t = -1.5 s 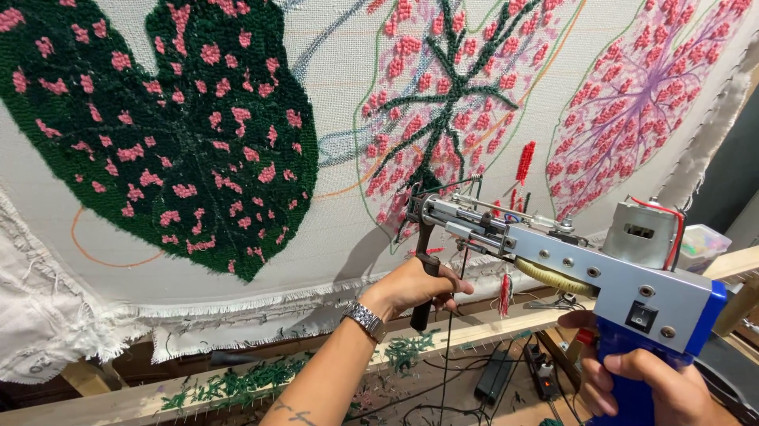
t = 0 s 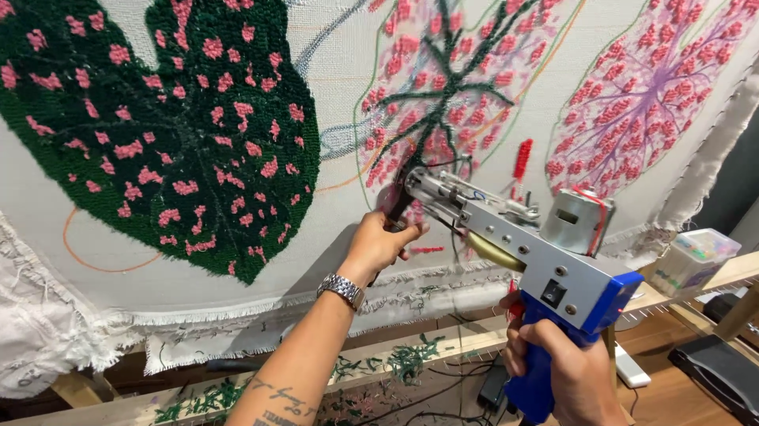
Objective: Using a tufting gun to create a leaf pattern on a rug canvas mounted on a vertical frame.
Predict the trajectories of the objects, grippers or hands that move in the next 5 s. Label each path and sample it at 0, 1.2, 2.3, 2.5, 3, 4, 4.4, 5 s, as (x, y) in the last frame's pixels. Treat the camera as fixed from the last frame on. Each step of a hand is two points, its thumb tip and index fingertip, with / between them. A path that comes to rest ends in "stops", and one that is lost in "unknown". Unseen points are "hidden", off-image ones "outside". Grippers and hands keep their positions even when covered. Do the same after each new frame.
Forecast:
silver and blue tufting gun: (536, 258) (641, 270) (645, 283) (662, 289) (648, 286) (603, 277) (574, 265) (519, 259)
left hand: (427, 227)/(412, 232) (502, 270)/(503, 275) (485, 260)/(490, 254) (437, 201)/(449, 203) (442, 253)/(456, 243) (492, 297)/(486, 305) (473, 264)/(475, 275) (412, 244)/(399, 261)
right hand: (525, 332)/(513, 314) (678, 384)/(640, 338) (684, 401)/(644, 349) (694, 401)/(647, 340) (690, 400)/(644, 347) (645, 385)/(608, 340) (608, 361)/(577, 324) (527, 332)/(516, 308)

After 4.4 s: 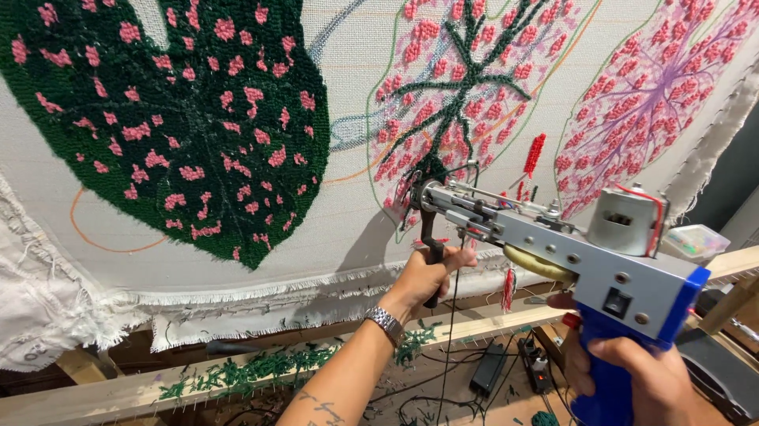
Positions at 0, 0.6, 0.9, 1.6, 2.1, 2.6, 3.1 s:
silver and blue tufting gun: (569, 257) (516, 250) (500, 246) (525, 253) (533, 247) (575, 253) (645, 265)
left hand: (471, 254)/(472, 266) (411, 233)/(398, 250) (396, 229)/(380, 232) (407, 223)/(390, 233) (413, 216)/(394, 230) (445, 231)/(436, 238) (521, 255)/(528, 257)
right hand: (598, 349)/(569, 315) (522, 320)/(512, 297) (503, 319)/(509, 297) (515, 321)/(506, 299) (521, 319)/(508, 306) (584, 339)/(566, 316) (678, 377)/(630, 330)

